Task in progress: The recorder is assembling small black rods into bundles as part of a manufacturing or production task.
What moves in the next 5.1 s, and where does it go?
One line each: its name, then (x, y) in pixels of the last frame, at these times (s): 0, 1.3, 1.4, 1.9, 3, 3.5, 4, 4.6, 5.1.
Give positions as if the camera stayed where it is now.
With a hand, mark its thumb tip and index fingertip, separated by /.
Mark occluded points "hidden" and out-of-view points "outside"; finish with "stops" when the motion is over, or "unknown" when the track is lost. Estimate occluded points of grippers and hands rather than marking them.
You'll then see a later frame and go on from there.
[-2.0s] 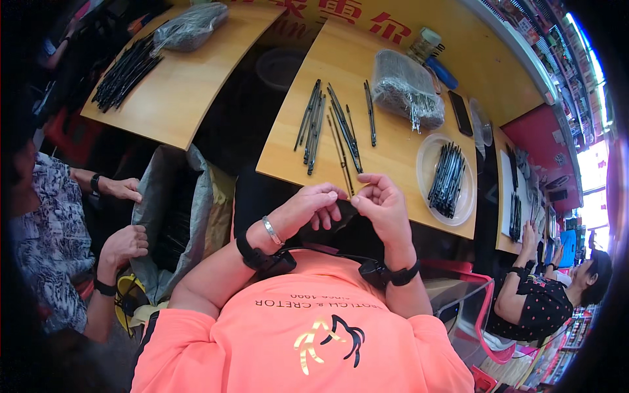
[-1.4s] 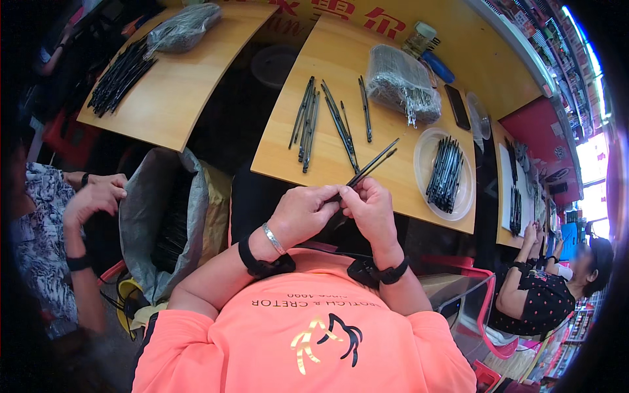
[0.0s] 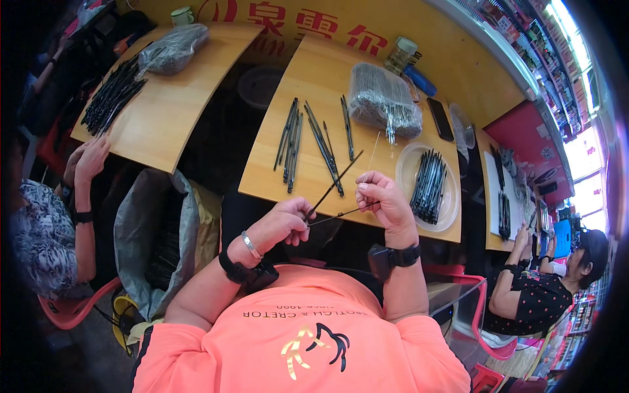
black hinged rod: (328, 199) (334, 195) (334, 195) (337, 196) (339, 196) (339, 195) (346, 203) (336, 202) (338, 200)
thin silver wire: (374, 154) (352, 197) (352, 197) (343, 204) (344, 204) (352, 198) (361, 193) (350, 208) (356, 203)
left hand: (303, 226)/(311, 217) (312, 222)/(321, 200) (312, 222)/(321, 200) (313, 226)/(325, 204) (313, 228)/(325, 206) (312, 226)/(324, 206) (318, 226)/(320, 219) (316, 217)/(315, 217) (319, 218)/(320, 220)
right hand: (364, 184)/(362, 182) (336, 209)/(334, 204) (336, 210)/(334, 204) (336, 210)/(334, 204) (335, 211)/(333, 204) (336, 212)/(335, 205) (333, 210)/(336, 203) (340, 214)/(335, 208) (332, 213)/(332, 211)

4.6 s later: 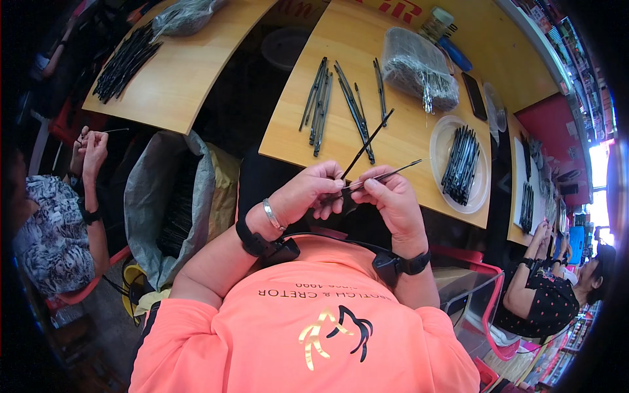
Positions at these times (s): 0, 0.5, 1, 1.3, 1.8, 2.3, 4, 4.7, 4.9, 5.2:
black hinged rod: (367, 169) (368, 167) (372, 168) (370, 163) (467, 159) hidden hidden hidden hidden hidden
black hinged rod: (356, 115) (356, 115) (356, 115) (356, 115) (356, 115) (356, 115) (361, 151) (359, 142) (357, 137) (355, 135)
thin silver wire: hidden hidden hidden hidden hidden hidden hidden (427, 111) (425, 107) (415, 128)
left hand: (343, 184)/(341, 185) (346, 185)/(346, 188) (345, 188)/(344, 193) (350, 184)/(348, 189) (348, 203)/(351, 208) (338, 182)/(342, 190) (348, 194)/(352, 198) (342, 189)/(346, 187) (338, 186)/(343, 183) (337, 185)/(342, 182)
right hand: (370, 183)/(364, 176) (361, 181)/(361, 179) (363, 178)/(362, 183) (371, 170)/(361, 171) (467, 153)/(459, 160) (431, 152)/(433, 147) (352, 179)/(349, 168) (433, 124)/(434, 122) (422, 119)/(423, 119) (409, 155)/(409, 153)

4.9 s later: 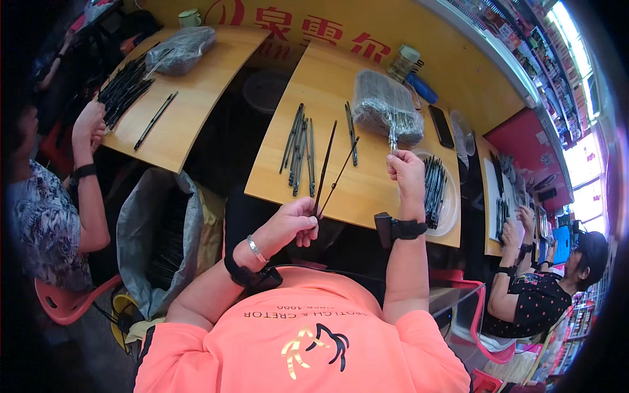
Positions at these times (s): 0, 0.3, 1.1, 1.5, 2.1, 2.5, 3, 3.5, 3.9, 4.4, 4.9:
black hinged rod: (329, 177) (328, 176) (332, 186) (332, 186) (338, 187) (350, 200) (340, 203) (342, 205) (340, 202) (357, 199) (435, 190)
thin silver wire: (392, 143) (383, 164) (366, 188) (358, 197) (358, 198) (354, 210) (351, 210) (356, 208) (356, 206) hidden hidden
left hand: (315, 221)/(319, 218) (314, 220)/(318, 217) (322, 224)/(329, 203) (322, 225)/(331, 203) (322, 229)/(328, 213) (325, 227)/(325, 225) (323, 221)/(324, 225) (324, 222)/(323, 225) (321, 220)/(318, 223) (331, 242)/(332, 248) (307, 207)/(311, 216)
right hand: (389, 155)/(390, 155) (378, 188)/(379, 187) (345, 206)/(344, 204) (341, 213)/(341, 208) (341, 212)/(342, 209) (342, 214)/(340, 206) (344, 215)/(340, 211) (335, 216)/(334, 214) (333, 213)/(331, 214) (354, 203)/(347, 202) (440, 184)/(444, 183)

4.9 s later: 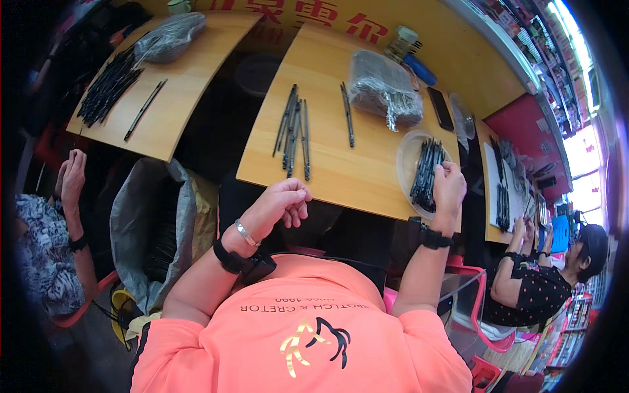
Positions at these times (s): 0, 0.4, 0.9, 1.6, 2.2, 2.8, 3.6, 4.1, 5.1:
black hinged rod: (306, 140) (306, 140) (309, 163) (305, 173) (329, 158) (311, 156) (314, 156) (316, 158) (327, 169)
thin silver wire: hidden hidden hidden hidden hidden (389, 118) (384, 129) (346, 182) (355, 179)
left hand: (302, 191)/(307, 200) (297, 185)/(302, 193) (310, 200)/(319, 197) (311, 207)/(311, 201) (312, 205)/(315, 202) (302, 199)/(307, 184) (302, 200)/(308, 184) (304, 200)/(310, 183) (313, 210)/(325, 186)
right hand: (441, 166)/(444, 165) (317, 165)/(323, 154) (320, 196)/(322, 183) (314, 190)/(319, 195) (317, 193)/(320, 195) (393, 125)/(396, 124) (377, 143)/(378, 147) (337, 188)/(338, 189) (329, 198)/(324, 199)

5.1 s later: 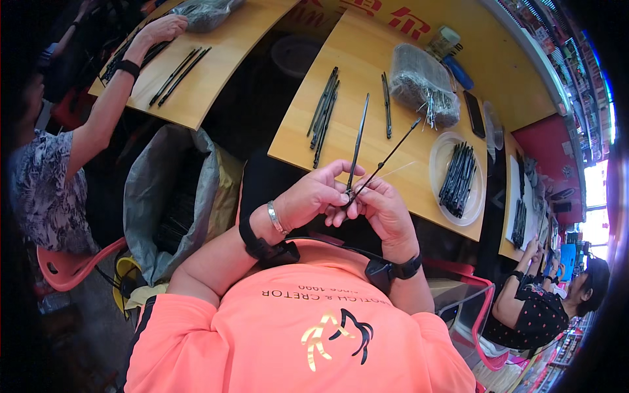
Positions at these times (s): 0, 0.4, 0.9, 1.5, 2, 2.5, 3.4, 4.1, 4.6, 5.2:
black hinged rod: (366, 157) (374, 163) (373, 165) (378, 168) (376, 170) (375, 172) (370, 175) (372, 174) (376, 174) (464, 185)
thin silver wire: (391, 172) (383, 176) (383, 175) (380, 177) (387, 178) (383, 184) (381, 182) (388, 179) hidden hidden
left hand: (346, 197)/(360, 175) (348, 206)/(363, 184) (346, 205)/(364, 185) (345, 205)/(365, 187) (346, 198)/(349, 191) (346, 192)/(344, 192) (346, 193)/(349, 196) (347, 192)/(343, 197) (357, 213)/(356, 220) (342, 188)/(345, 198)
right hand: (362, 187)/(357, 188) (359, 193)/(354, 195) (359, 193)/(353, 197) (360, 192)/(355, 200) (358, 189)/(357, 190) (376, 186)/(366, 185) (364, 186)/(360, 185) (361, 185)/(360, 189) (374, 178)/(367, 184) (473, 179)/(473, 181)

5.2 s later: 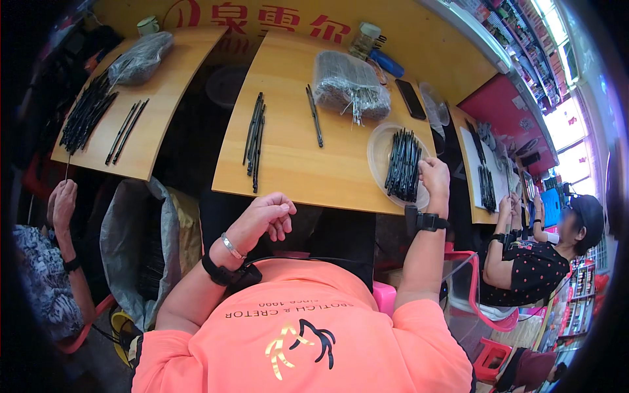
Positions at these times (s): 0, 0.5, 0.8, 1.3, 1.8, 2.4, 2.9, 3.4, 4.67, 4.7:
black hinged rod: (314, 116) (314, 116) (312, 117) (302, 177) (307, 181) (324, 188) (300, 164) (291, 162) (305, 168) (304, 168)
thin silver wire: hidden hidden hidden hidden hidden hidden (357, 115) (345, 151) (316, 192) (315, 192)
left hand: (285, 205)/(291, 214) (284, 201)/(289, 208) (285, 201)/(290, 209) (294, 208)/(300, 204) (281, 202)/(286, 195) (292, 214)/(297, 210) (281, 204)/(285, 192) (279, 204)/(283, 190) (291, 212)/(297, 192) (291, 211)/(297, 192)
right hand: (421, 161)/(422, 163) (327, 150)/(332, 143) (323, 142)/(330, 133) (296, 217)/(295, 209) (301, 203)/(299, 207) (312, 188)/(307, 188) (353, 123)/(355, 122) (334, 182)/(332, 180) (315, 191)/(310, 191) (314, 193)/(310, 192)

